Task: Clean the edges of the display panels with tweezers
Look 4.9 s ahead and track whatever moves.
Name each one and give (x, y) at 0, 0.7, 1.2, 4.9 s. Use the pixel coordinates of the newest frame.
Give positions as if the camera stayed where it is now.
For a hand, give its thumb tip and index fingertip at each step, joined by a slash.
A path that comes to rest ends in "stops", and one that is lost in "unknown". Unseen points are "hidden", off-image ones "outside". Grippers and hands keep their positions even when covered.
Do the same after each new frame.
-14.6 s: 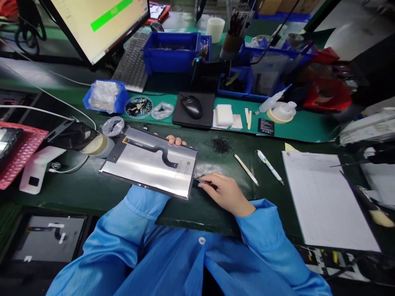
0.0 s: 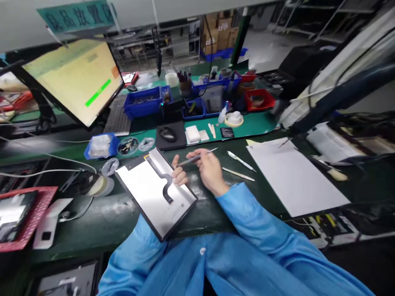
silver-backed display panel with black flex cable: (156, 192) (147, 184) (150, 192) (151, 197)
metal tweezers with dark grip: (196, 157) (190, 182) (194, 177) (218, 187)
left hand: (169, 165)/(173, 160) (151, 159)/(159, 157) (159, 161)/(173, 155) unknown
right hand: (204, 149)/(196, 153) (175, 181)/(181, 188) (181, 175)/(182, 182) (187, 187)/(188, 188)

